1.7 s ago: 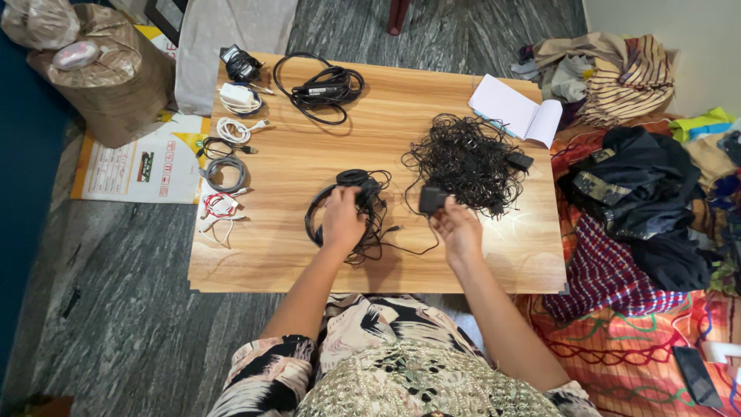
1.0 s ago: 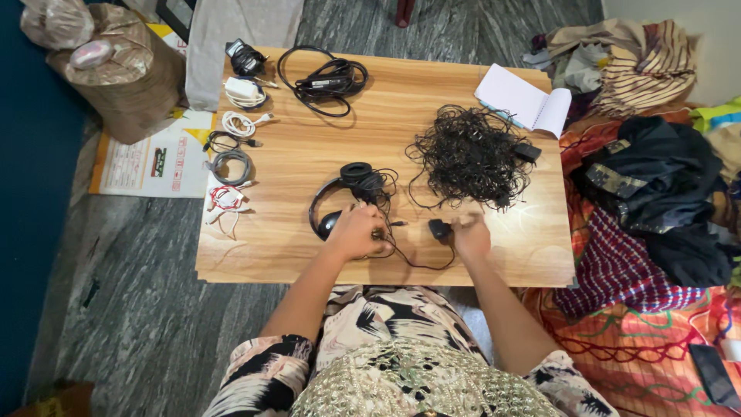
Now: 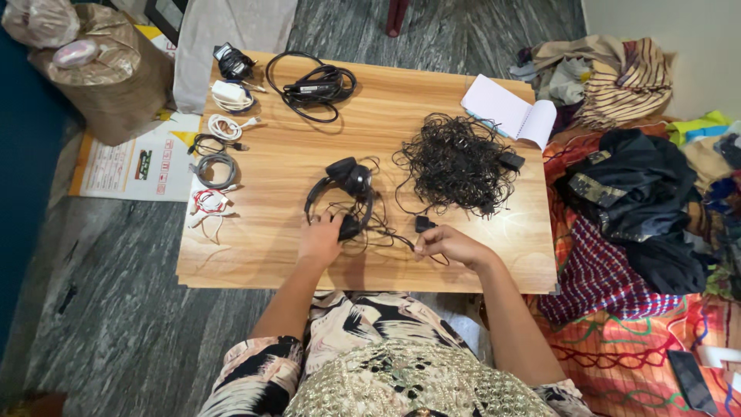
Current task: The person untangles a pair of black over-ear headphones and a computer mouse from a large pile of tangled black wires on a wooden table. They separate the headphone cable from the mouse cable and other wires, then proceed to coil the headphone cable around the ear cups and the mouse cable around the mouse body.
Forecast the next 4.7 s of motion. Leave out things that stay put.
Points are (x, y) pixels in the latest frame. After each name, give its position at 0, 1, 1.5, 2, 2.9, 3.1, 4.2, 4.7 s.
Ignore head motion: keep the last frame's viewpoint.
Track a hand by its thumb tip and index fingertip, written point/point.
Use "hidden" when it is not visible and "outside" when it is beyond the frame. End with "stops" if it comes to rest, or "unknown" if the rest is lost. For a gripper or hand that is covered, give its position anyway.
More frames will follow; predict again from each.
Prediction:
black wired computer mouse: (347, 227) (352, 251) stops
left hand: (340, 239)/(338, 217) (372, 238)/(368, 232) (374, 241)/(372, 238) (371, 233)/(369, 229) (365, 235)/(364, 233) (360, 225)/(359, 216) (347, 221)/(340, 218) (359, 226)/(349, 229)
right hand: (421, 251)/(420, 254) (391, 255)/(397, 257) (383, 251)/(384, 248) (379, 244)/(376, 238) (391, 238)/(401, 221) (394, 247)/(403, 229) (382, 238)/(378, 239) (374, 228)/(373, 224)

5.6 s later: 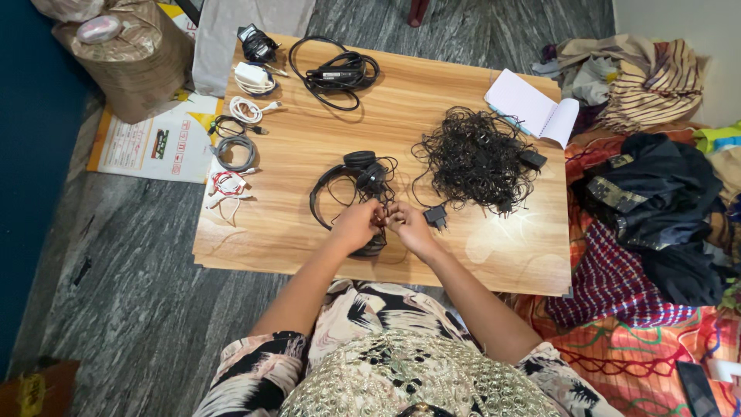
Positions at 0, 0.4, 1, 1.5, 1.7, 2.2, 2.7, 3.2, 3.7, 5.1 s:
black plug-in power adapter with cord: (435, 217) hidden hidden hidden hidden hidden hidden hidden (382, 226) (415, 238)
left hand: (376, 228)/(377, 216) (368, 218)/(369, 221) (387, 208)/(382, 212) (397, 216)/(389, 233) (397, 220)/(396, 224) (379, 198)/(383, 212) (369, 194)/(367, 204) (372, 184)/(377, 191) (394, 178)/(397, 190) (375, 242)/(372, 232)
right hand: (387, 222)/(385, 215) (404, 214)/(409, 212) (397, 211)/(396, 202) (402, 208)/(401, 200) (400, 207)/(401, 203) (415, 209)/(413, 202) (420, 196)/(420, 196) (393, 193)/(379, 187) (370, 204)/(377, 195) (408, 224)/(407, 226)

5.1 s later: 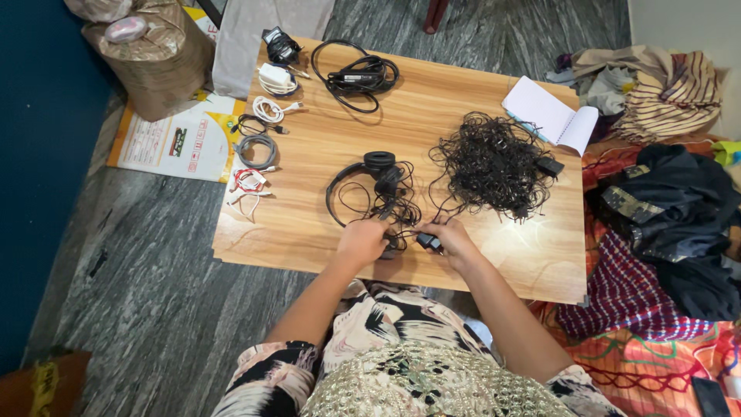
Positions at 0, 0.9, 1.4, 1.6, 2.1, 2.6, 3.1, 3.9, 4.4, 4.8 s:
black over-ear headphones: (368, 184) (368, 184) (371, 177) (374, 176) (372, 196) stops
black plug-in power adapter with cord: (428, 241) (428, 241) (429, 225) (436, 214) (421, 214) (427, 226) (445, 218) (533, 185) (495, 193) (487, 207)
left hand: (388, 243)/(385, 234) (380, 240)/(365, 215) (379, 208)/(373, 191) (378, 197)/(366, 179) (344, 195)/(348, 200) (323, 198)/(311, 194) (353, 230)/(356, 209) (337, 230)/(344, 214) (378, 221)/(386, 219) (383, 225)/(390, 207)
right hand: (422, 227)/(420, 228) (420, 226)/(418, 227) (428, 215)/(429, 213) (438, 203)/(438, 198) (417, 205)/(418, 200) (418, 214)/(419, 215) (442, 197)/(445, 196) (542, 164)/(543, 163) (501, 174)/(503, 176) (492, 187)/(492, 190)

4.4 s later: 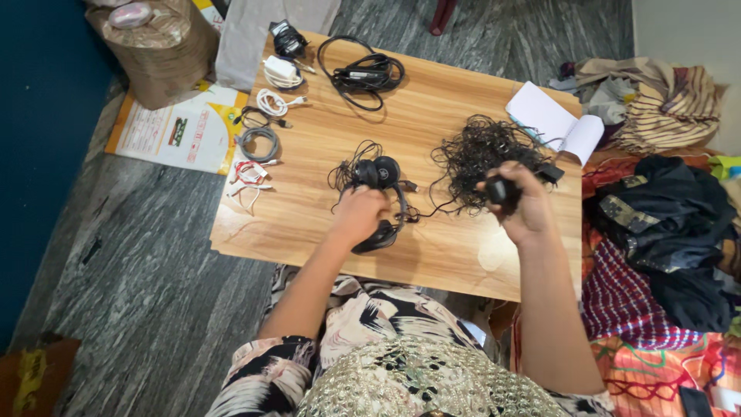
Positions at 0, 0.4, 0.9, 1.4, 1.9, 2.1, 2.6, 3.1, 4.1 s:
black plug-in power adapter with cord: (501, 191) (492, 204) (487, 203) (445, 220) (438, 204) (414, 176) (426, 157) (417, 148) (427, 147)
left hand: (381, 214)/(389, 212) (386, 217)/(393, 200) (404, 191)/(406, 198) (394, 193)/(397, 199) (433, 191)/(433, 199) (413, 174)/(416, 176) (421, 159)/(427, 159) (408, 144)/(413, 144) (420, 146)/(422, 145)
right hand: (508, 172)/(510, 174) (498, 185)/(498, 187) (493, 180)/(488, 183) (450, 207)/(441, 209) (444, 194)/(436, 193) (446, 204)/(450, 200) (420, 191)/(415, 184) (418, 202)/(430, 202) (437, 198)/(436, 196)

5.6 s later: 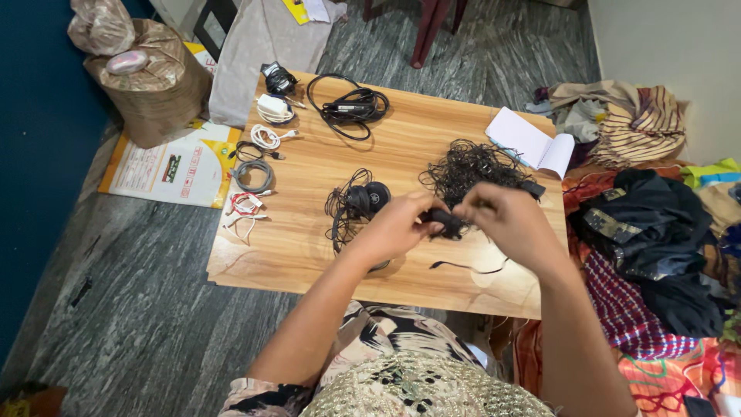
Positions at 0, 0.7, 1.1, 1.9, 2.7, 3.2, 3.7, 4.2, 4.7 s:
black plug-in power adapter with cord: (443, 221) (398, 197) (413, 174) (416, 221) (391, 192) (390, 194) (377, 195) (370, 192) (327, 210)
left hand: (442, 225)/(445, 205) (399, 198)/(394, 184) (405, 179)/(408, 168) (413, 226)/(413, 207) (378, 199)/(387, 193) (376, 197)/(386, 195) (363, 198)/(372, 195) (360, 195)/(367, 192) (313, 215)/(307, 213)
right hand: (462, 214)/(468, 215) (435, 212)/(433, 215) (420, 193)/(416, 207) (438, 180)/(437, 172) (415, 197)/(411, 197) (411, 210)/(412, 203) (398, 216)/(394, 203) (391, 201)/(394, 192) (342, 198)/(344, 191)

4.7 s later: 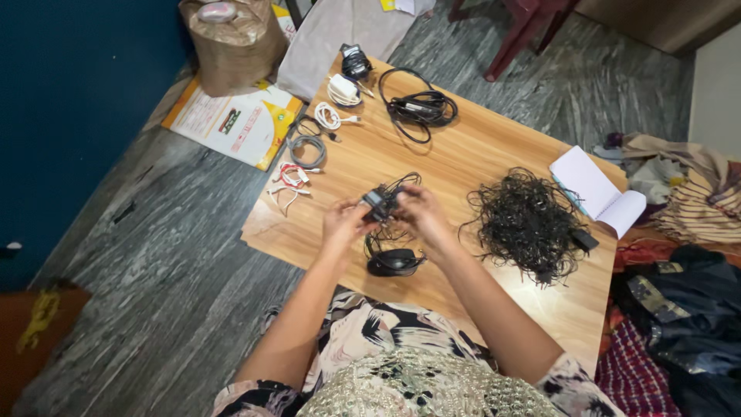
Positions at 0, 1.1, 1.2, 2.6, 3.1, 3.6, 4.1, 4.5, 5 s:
black over-ear headphones: (394, 222) (394, 222) (394, 222) (394, 222) (406, 215) (416, 215) (415, 215) (413, 217) (433, 211)
black wired computer mouse: (393, 262) (393, 262) (393, 262) (393, 262) (392, 264) (420, 264) (442, 262) (484, 288) (481, 288)
black plug-in power adapter with cord: (380, 204) (284, 216) (286, 215) (271, 212) stops
left hand: (366, 205)/(359, 201) (280, 219)/(269, 215) (282, 217)/(271, 213) (368, 221)/(350, 205) (382, 239)/(373, 236) (395, 254)/(396, 257) (400, 257)/(405, 263) (379, 247)/(379, 243) (425, 254)/(435, 230)
right hand: (401, 197)/(403, 190) (352, 265)/(354, 265) (352, 267)/(354, 267) (444, 270)/(442, 261) (418, 266)/(443, 250) (413, 273)/(434, 264) (429, 275)/(459, 269) (473, 301)/(505, 287) (467, 300)/(482, 288)

